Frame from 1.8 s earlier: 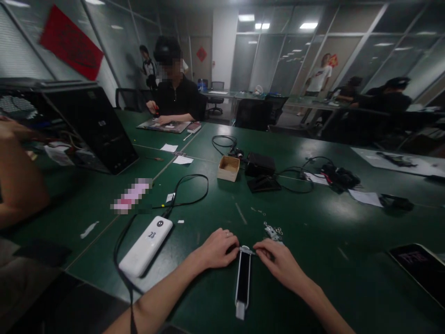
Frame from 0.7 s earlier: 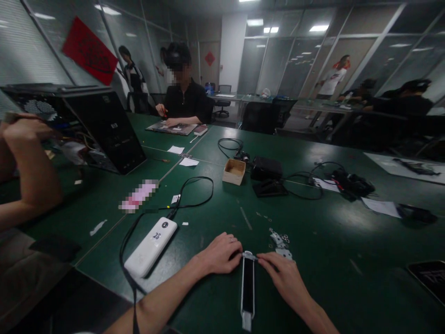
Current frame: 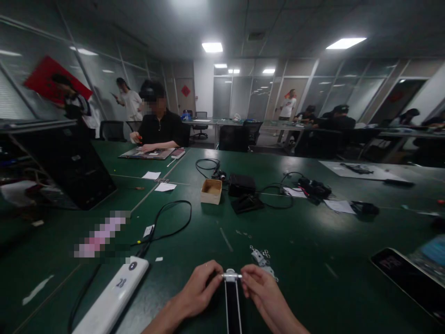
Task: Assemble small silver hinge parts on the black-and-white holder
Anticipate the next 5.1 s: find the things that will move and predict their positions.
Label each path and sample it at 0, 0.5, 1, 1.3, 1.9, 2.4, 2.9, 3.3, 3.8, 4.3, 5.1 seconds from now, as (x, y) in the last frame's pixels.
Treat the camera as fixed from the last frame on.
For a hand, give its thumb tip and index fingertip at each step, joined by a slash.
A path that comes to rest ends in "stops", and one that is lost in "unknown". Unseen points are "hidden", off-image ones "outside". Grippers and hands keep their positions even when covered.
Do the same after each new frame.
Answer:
black-and-white holder: (233, 307) (231, 319) (228, 323) stops
left hand: (222, 278)/(222, 284) (224, 278)/(226, 285) (225, 276)/(227, 282) (222, 278)/(223, 282) (222, 284)/(220, 286) (229, 290)/(229, 279) (224, 283)/(227, 280) (213, 280)/(218, 278) (217, 282)/(221, 281) stops
right hand: (240, 276)/(239, 277) (239, 279)/(236, 284) (263, 264)/(256, 260) (272, 263)/(266, 262) (267, 262)/(269, 268) (237, 274)/(237, 280) (233, 280)/(230, 284) (245, 287)/(240, 286) (243, 288)/(237, 286) (241, 286)/(235, 285) (270, 259)/(266, 255)

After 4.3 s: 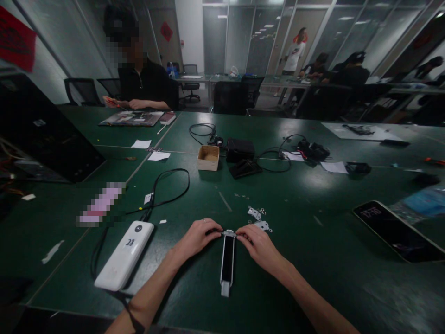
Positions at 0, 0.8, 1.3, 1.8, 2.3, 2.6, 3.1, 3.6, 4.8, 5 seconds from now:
right hand: (239, 236)/(234, 236) (265, 214)/(261, 212) (265, 213)/(263, 212) (269, 216)/(268, 215) (270, 216)/(271, 219) (270, 216)/(273, 221) (263, 222)/(264, 225) (240, 239)/(237, 238) (274, 228)/(270, 225) (270, 231)/(270, 231)

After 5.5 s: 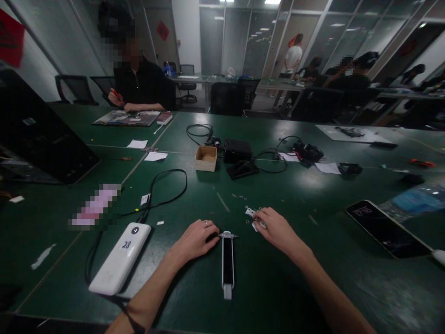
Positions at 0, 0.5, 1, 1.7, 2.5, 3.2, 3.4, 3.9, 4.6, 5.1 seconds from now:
right hand: (257, 222)/(253, 219) (247, 221)/(247, 220) (226, 231)/(225, 237) (239, 238)/(233, 238) (235, 240)/(232, 242) (235, 239)/(232, 241) (235, 239)/(232, 241) (235, 239)/(232, 241) (254, 216)/(249, 211) (257, 210)/(253, 209)

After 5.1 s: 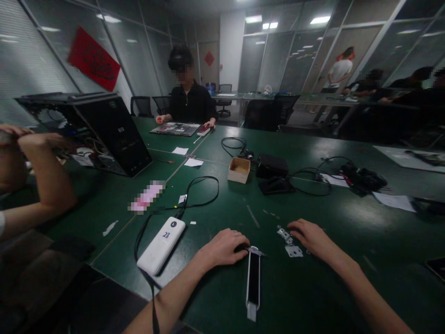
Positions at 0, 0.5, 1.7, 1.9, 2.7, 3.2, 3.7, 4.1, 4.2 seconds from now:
right hand: (292, 231)/(286, 229) (296, 230)/(291, 229) (288, 237)/(282, 235) (273, 247)/(264, 245) (264, 255)/(262, 251) stops

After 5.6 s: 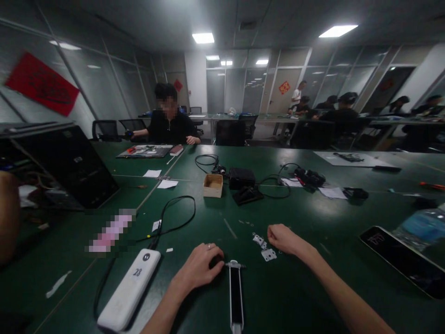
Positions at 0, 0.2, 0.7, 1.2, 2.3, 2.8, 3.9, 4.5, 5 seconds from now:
silver hinge bracket: (259, 240) (259, 240) (259, 240) (259, 240) (259, 240) (259, 240) (259, 240) (260, 240) (269, 226)
left hand: (221, 262)/(223, 260) (226, 256)/(228, 252) (230, 259)/(231, 257) (217, 265)/(221, 262) (229, 269)/(232, 266) (228, 268)/(232, 263) (228, 265)/(232, 259) stops
right hand: (270, 238)/(268, 241) (246, 248)/(244, 250) (229, 258)/(230, 258) (249, 261)/(246, 260) (245, 269)/(245, 275) (246, 268)/(244, 271) (264, 240)/(261, 241) (262, 236)/(262, 237) (269, 230)/(271, 232)

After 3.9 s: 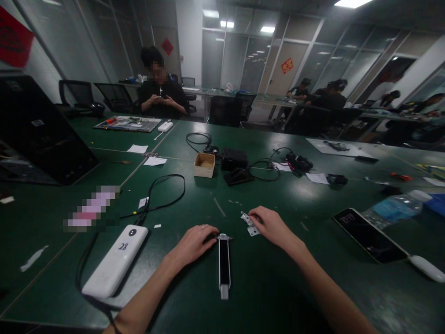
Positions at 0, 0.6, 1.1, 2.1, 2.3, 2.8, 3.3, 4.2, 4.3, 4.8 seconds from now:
silver hinge bracket: (246, 219) (246, 218) (256, 206) hidden hidden (260, 211) stops
right hand: (250, 218)/(247, 219) (249, 214)/(248, 215) (256, 209)/(258, 211) (248, 216)/(245, 214) (247, 214)/(245, 212) (235, 219)/(231, 218) (218, 232)/(219, 232) (231, 242)/(229, 245) (230, 241)/(229, 245) (239, 230)/(237, 231)

